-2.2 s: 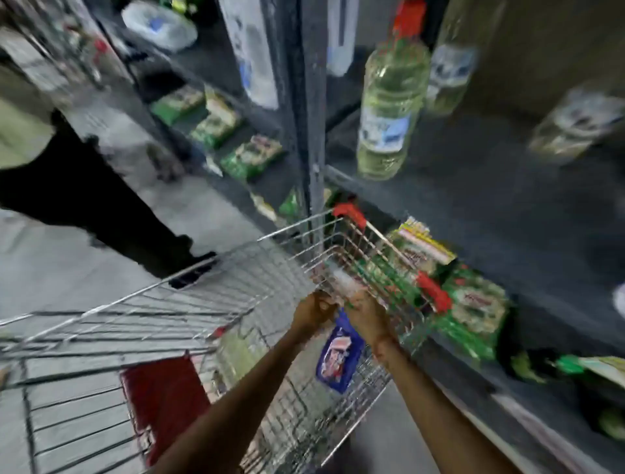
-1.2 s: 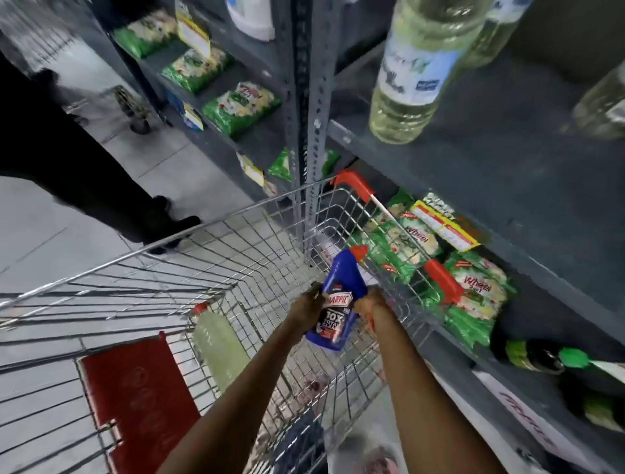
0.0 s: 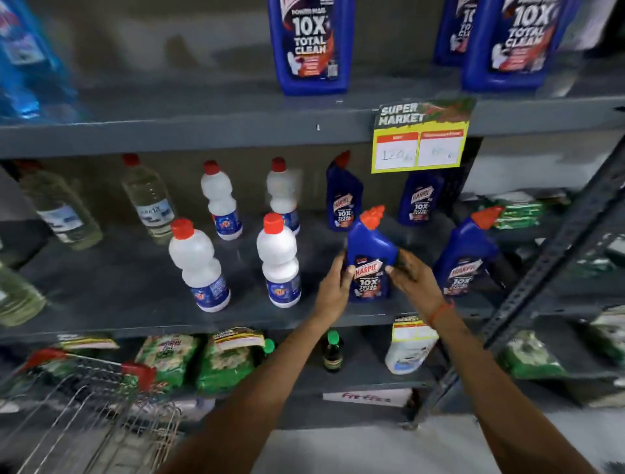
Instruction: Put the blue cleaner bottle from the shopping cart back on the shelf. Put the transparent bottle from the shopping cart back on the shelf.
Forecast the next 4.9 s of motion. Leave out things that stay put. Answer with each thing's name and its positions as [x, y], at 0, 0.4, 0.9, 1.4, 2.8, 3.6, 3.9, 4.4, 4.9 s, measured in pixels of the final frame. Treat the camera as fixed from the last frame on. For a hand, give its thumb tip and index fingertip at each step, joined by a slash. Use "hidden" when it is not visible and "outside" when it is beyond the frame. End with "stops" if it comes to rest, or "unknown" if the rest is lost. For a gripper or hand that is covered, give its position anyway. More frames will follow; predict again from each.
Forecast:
blue Harpic cleaner bottle: [369, 258] [361, 277] stops
transparent bottle with red cap: outside outside outside outside outside outside outside [79, 264] [86, 265]
left hand: [353, 267]/[348, 252] [348, 274]/[336, 252] [55, 428]/[60, 403] outside outside outside outside [85, 289]/[58, 260] [92, 300]/[59, 262]
right hand: [388, 273]/[388, 253] [393, 270]/[403, 249] [116, 402]/[114, 387] outside outside outside outside [98, 303]/[109, 269] [106, 303]/[118, 265]

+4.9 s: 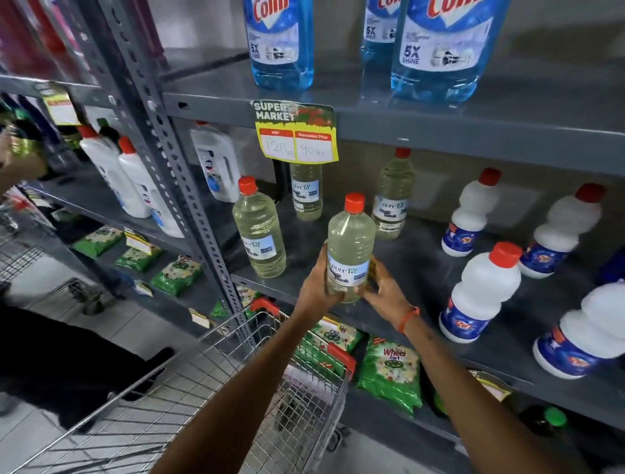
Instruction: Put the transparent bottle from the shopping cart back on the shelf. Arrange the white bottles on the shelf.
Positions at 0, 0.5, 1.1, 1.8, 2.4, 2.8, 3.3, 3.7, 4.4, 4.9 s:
transparent bottle with red cap: [350, 249] [352, 251] [369, 257] [369, 256] [372, 255] [373, 255] [371, 254] [369, 251] [347, 259] [347, 259]
white bottle with red cap: [479, 294] [479, 294] [479, 294] [479, 294] [479, 294] [479, 294] [479, 294] [479, 294] [479, 294] [459, 287]
white bottle with red cap: [586, 332] [586, 332] [586, 332] [586, 332] [586, 332] [586, 332] [586, 332] [586, 332] [586, 332] [581, 318]
left hand: [356, 289]/[331, 240] [340, 303]/[336, 275] [351, 309]/[346, 281] [288, 277]/[247, 257] [280, 270]/[258, 254] [280, 268]/[258, 255] [280, 270]/[259, 254] [286, 273]/[256, 251] [505, 346]/[447, 292] [486, 342]/[453, 312]
right hand: [354, 291]/[366, 255] [357, 296]/[363, 266] [366, 304]/[374, 277] [336, 301]/[375, 270] [336, 294]/[376, 279] [336, 294]/[377, 279] [336, 293]/[373, 281] [334, 296]/[373, 280] [565, 353]/[611, 337] [542, 360]/[579, 353]

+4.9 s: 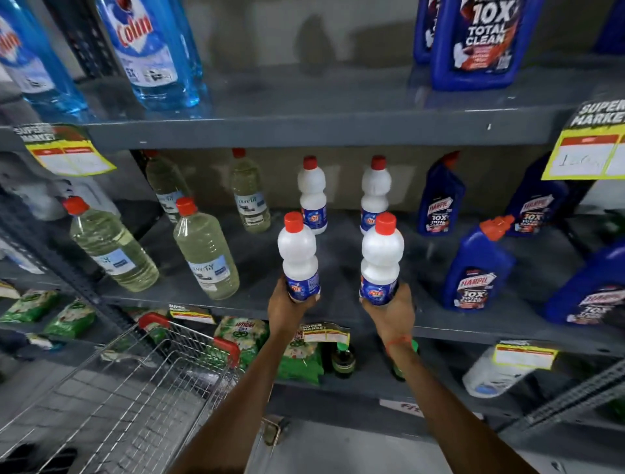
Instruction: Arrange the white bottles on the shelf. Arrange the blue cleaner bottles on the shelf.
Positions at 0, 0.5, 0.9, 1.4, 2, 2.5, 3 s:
blue Harpic cleaner bottle: [478, 268] [478, 268] [478, 268] [478, 268] [444, 267] [441, 274] [446, 273]
blue Harpic cleaner bottle: [592, 289] [592, 289] [592, 289] [592, 289] [620, 279] stops
left hand: [319, 297]/[296, 279] [319, 296]/[297, 278] [315, 297]/[293, 278] [390, 287]/[347, 257] [512, 294]/[432, 280] [510, 304]/[436, 287] [513, 304]/[434, 288]
right hand: [360, 299]/[387, 287] [354, 299]/[385, 283] [352, 299]/[384, 281] [432, 276]/[436, 261] [543, 309]/[623, 300] stops

